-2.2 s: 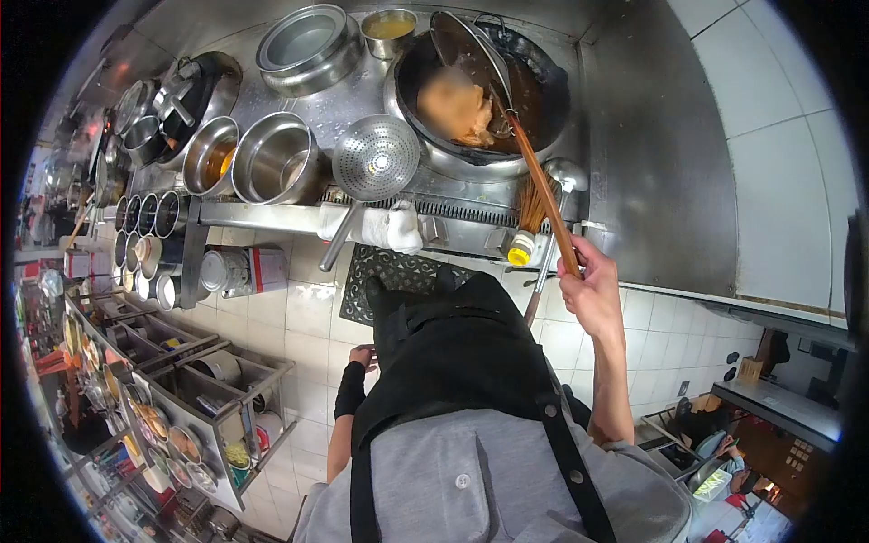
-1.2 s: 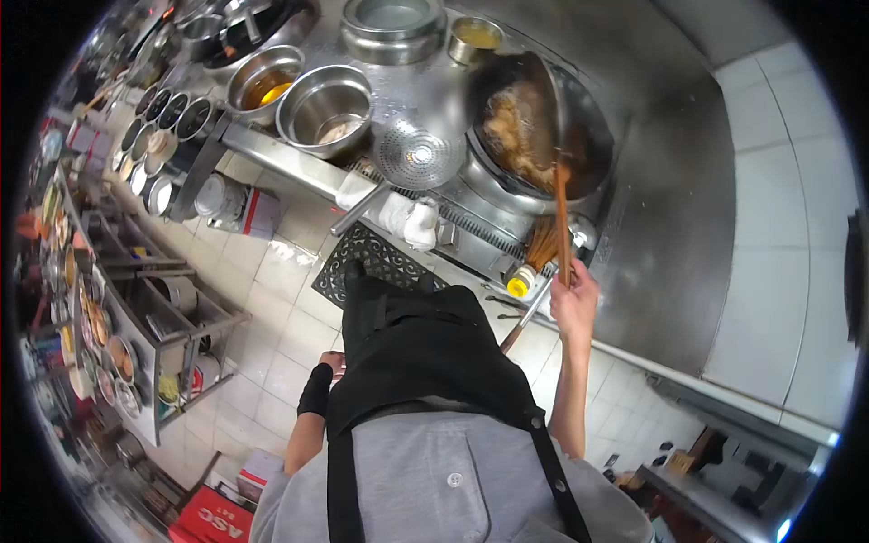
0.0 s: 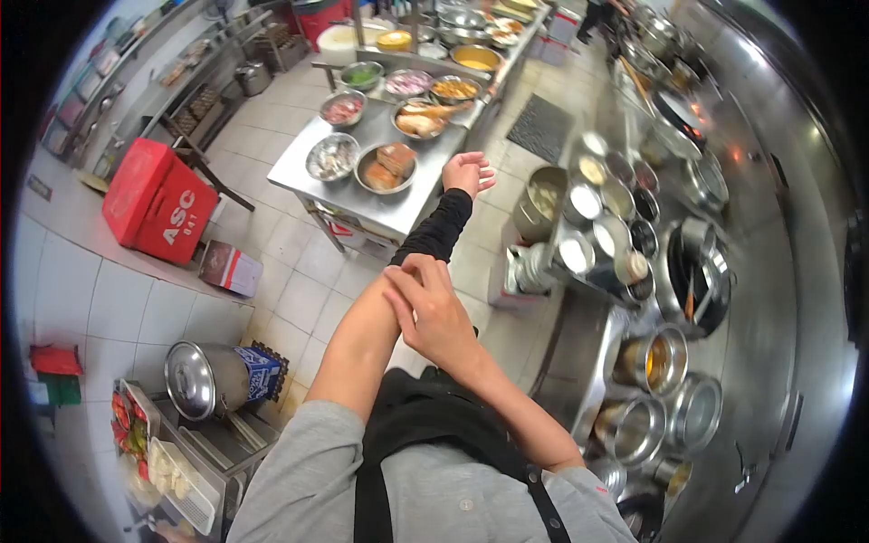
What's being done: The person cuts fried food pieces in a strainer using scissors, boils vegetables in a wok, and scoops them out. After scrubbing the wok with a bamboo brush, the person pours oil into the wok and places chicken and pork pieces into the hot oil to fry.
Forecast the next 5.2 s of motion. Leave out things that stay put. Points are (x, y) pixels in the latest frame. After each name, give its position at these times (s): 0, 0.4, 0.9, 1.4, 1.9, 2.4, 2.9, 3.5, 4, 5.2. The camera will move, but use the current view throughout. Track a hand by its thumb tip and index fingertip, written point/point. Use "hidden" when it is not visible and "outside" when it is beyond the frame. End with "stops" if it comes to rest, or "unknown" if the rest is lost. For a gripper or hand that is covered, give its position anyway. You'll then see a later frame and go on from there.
mesh strainer with brown wooden handle: hidden hidden hidden hidden hidden (608, 542) (608, 542) outside outside outside
black-handled scissors: hidden hidden hidden hidden outside (534, 238) outside outside outside outside
left hand: (476, 169)/(479, 156) (412, 91)/(410, 83) (378, 61)/(380, 55) outside outside (578, 226)/(584, 253) outside (605, 525)/(626, 526) (630, 520)/(632, 521) outside
right hand: (397, 296)/(394, 266) (399, 123)/(401, 125) (306, 55)/(311, 48) (382, 94)/(386, 89) (400, 115)/(404, 115) (501, 244)/(533, 236) outside outside outside outside

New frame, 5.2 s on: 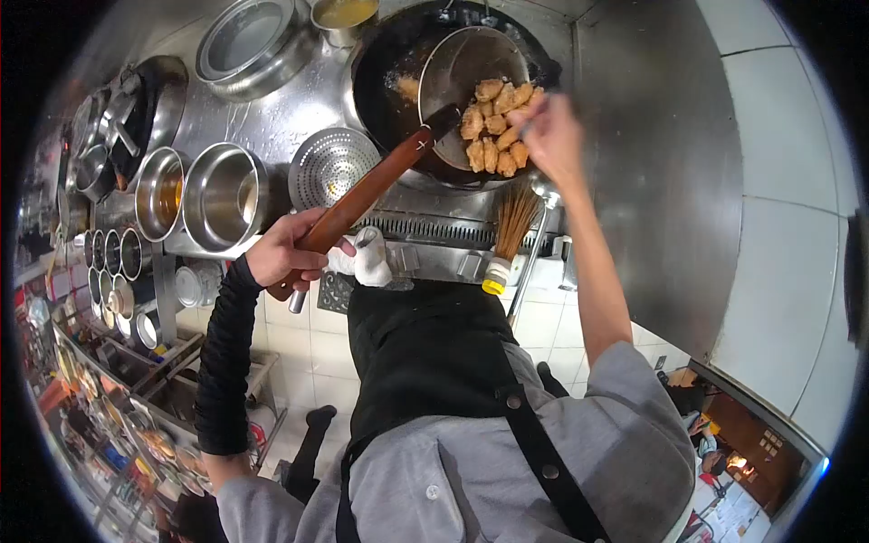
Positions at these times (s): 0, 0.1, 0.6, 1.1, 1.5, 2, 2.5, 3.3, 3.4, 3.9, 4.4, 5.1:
mesh strainer with brown wooden handle: (448, 115) (448, 111) (447, 114) (453, 117) (455, 115) (451, 111) (461, 108) (471, 108) (466, 106) (463, 107) stops
black-handled scissors: (523, 125) (529, 118) (531, 121) (531, 111) (527, 106) (550, 93) (560, 104) (566, 87) (560, 78) (542, 77) (535, 79) (523, 83)
left hand: (320, 268)/(347, 221) (319, 265)/(346, 218) (325, 268)/(350, 220) (327, 272)/(354, 221) (328, 271)/(355, 222) (324, 260)/(350, 209) (327, 256)/(358, 208) (329, 262)/(360, 220) (330, 260)/(360, 214) (324, 258)/(357, 209) (330, 266)/(363, 218) (335, 277)/(366, 230)
right hand: (512, 116)/(539, 113) (516, 112)/(544, 108) (512, 107)/(538, 107) (524, 100)/(545, 103) (517, 105)/(537, 105) (544, 78)/(559, 80) (558, 96)/(575, 98) (569, 77)/(581, 78) (559, 69)/(573, 71) (538, 61)/(554, 61) (536, 68)/(549, 68) (523, 73)/(537, 72)

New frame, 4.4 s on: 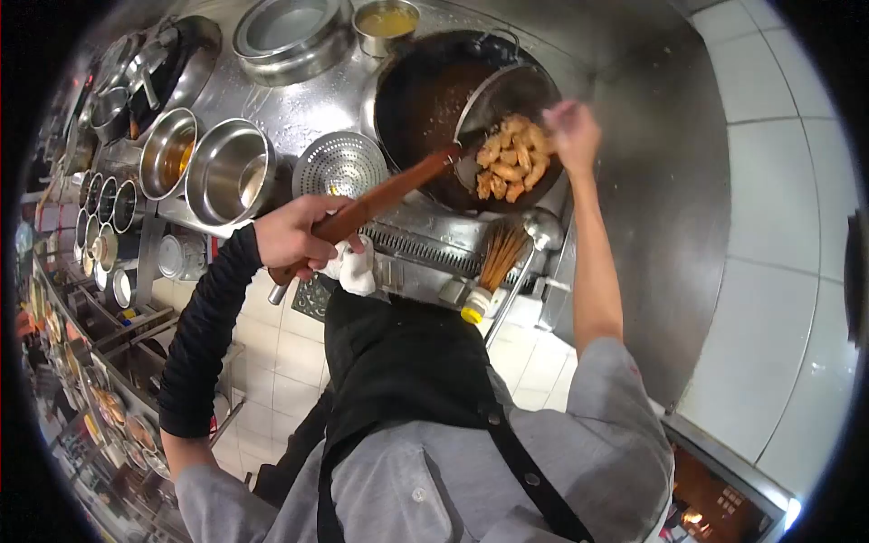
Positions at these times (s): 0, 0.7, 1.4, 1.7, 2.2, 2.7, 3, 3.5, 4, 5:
mesh strainer with brown wooden handle: (477, 136) (478, 141) (473, 146) (467, 150) (490, 169) (492, 132) (428, 94) (440, 131) (505, 161) (505, 160)
black-handled scissors: (549, 122) (537, 124) (517, 140) (532, 156) (628, 228) (684, 302) (673, 296) (611, 230) (559, 151) (559, 160)
left hand: (327, 257)/(367, 220) (330, 269)/(367, 232) (328, 266)/(366, 226) (329, 272)/(367, 233) (386, 298)/(414, 244) (364, 296)/(387, 232) (352, 264)/(366, 219) (321, 311)/(343, 259) (338, 294)/(379, 259) (351, 295)/(389, 264)
right hand: (552, 112)/(564, 114) (539, 115)/(552, 116) (518, 133)/(530, 132) (519, 148)/(534, 143) (627, 228)/(644, 227) (682, 321)/(701, 317) (675, 312)/(698, 303) (610, 222)/(627, 218) (551, 150)/(563, 151) (560, 149)/(569, 150)

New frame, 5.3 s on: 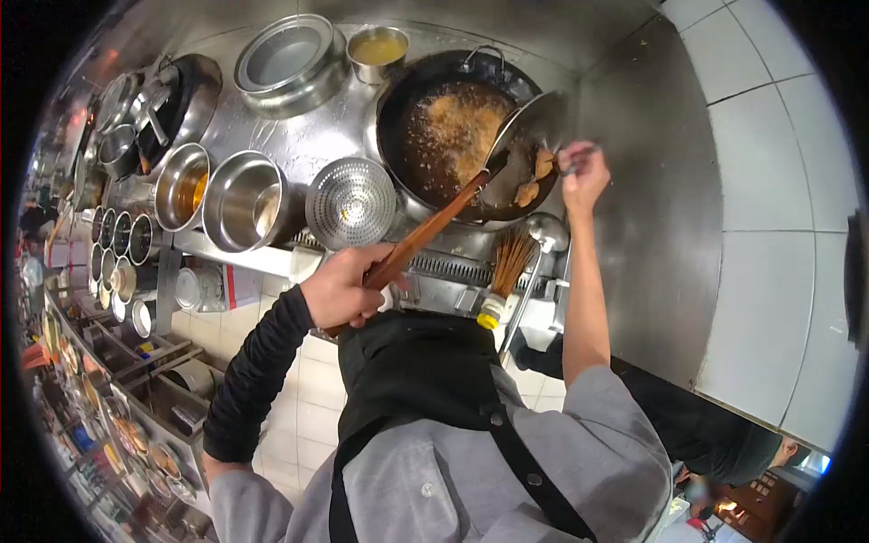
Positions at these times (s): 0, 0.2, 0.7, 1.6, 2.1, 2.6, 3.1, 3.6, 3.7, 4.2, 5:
mesh strainer with brown wooden handle: (500, 160) (496, 157) (442, 124) (182, 448) hidden hidden hidden hidden hidden hidden hidden
black-handled scissors: (568, 162) (590, 162) (732, 338) (153, 411) (132, 451) (121, 499) hidden hidden hidden hidden hidden
left hand: (372, 302)/(407, 269) (369, 295)/(407, 256) (349, 295)/(365, 220) (174, 408)/(123, 398) (132, 448)/(126, 449) (117, 491)/(118, 496) unknown
right hand: (562, 152)/(572, 150) (576, 151)/(589, 147) (742, 373)/(754, 358) (163, 420)/(142, 404) unknown

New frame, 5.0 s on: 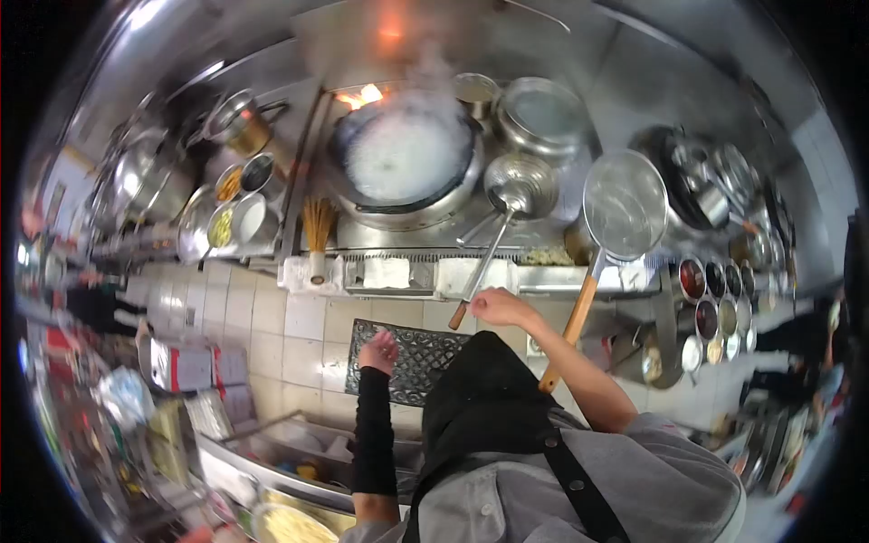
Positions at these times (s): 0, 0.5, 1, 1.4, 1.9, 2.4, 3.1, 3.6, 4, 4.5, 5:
long steel ladle: (496, 239) (496, 239) (496, 239) (496, 239) (496, 239) (500, 234) (513, 236) (520, 221) (546, 204) (565, 185) (451, 145)
perforated steel skimmer: (517, 187) (517, 187) (517, 187) (517, 187) (517, 187) (517, 187) (517, 187) (517, 187) (517, 187) (508, 187) (342, 117)
left hand: (380, 336)/(382, 330) (390, 317)/(398, 318) (371, 326)/(376, 327) (369, 326)/(373, 326) (379, 325)/(384, 327) (425, 302)/(435, 299) (428, 317)/(433, 313) (424, 306)/(434, 300) (442, 248)/(443, 243) (468, 232)/(462, 238) (341, 183)/(325, 177)
right hand: (472, 313)/(479, 311) (481, 319)/(478, 323) (484, 308)/(479, 299) (475, 308)/(475, 302) (475, 322)/(468, 323) (478, 302)/(460, 305) (478, 297)/(482, 307) (484, 300)/(487, 311) (503, 290)/(505, 301) (524, 271)/(531, 263) (459, 186)/(459, 182)

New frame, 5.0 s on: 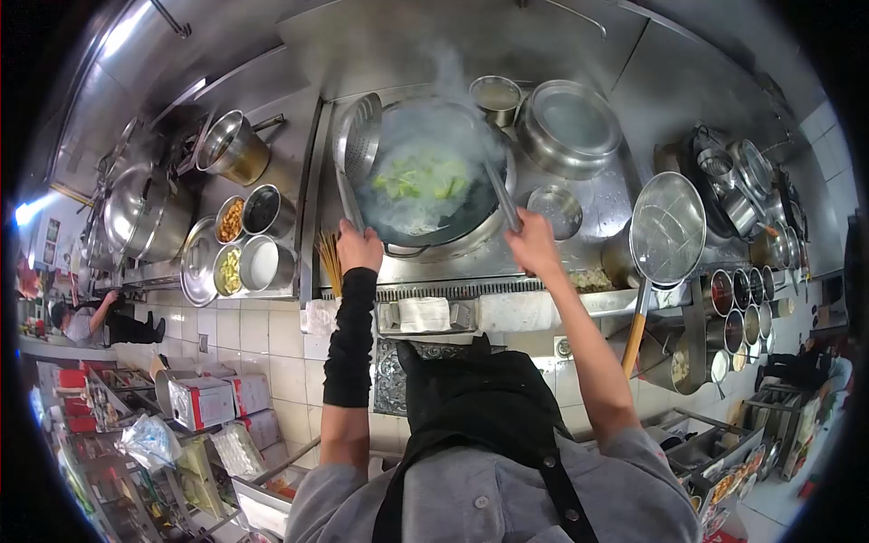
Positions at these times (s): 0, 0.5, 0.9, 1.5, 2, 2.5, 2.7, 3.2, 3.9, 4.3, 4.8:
long steel ladle: (492, 174) (459, 229) (442, 175) (494, 159) (510, 211) (487, 185) (502, 191) (469, 232) (560, 200) (628, 232) (543, 186)
perforated steel skimmer: (357, 141) (387, 185) (381, 197) (387, 170) (412, 191) (410, 189) (394, 184) (399, 194) (456, 187) (549, 209) (442, 179)
left hand: (369, 229)/(347, 221) (413, 246)/(412, 250) (404, 237)/(405, 243) (392, 233)/(388, 238) (397, 252)/(393, 261) (354, 241)/(362, 245) (342, 236)/(349, 238) (358, 247)/(356, 252) (393, 240)/(406, 248) (495, 267)/(506, 273) (398, 268)/(421, 265)
right hand: (515, 235)/(513, 228) (456, 267)/(459, 274) (474, 239)/(476, 229) (531, 182)/(521, 173) (537, 239)/(550, 247) (517, 253)/(510, 242) (520, 250)/(518, 248) (477, 288)/(483, 297) (557, 305)/(561, 282) (618, 313)/(616, 299) (569, 268)/(565, 256)

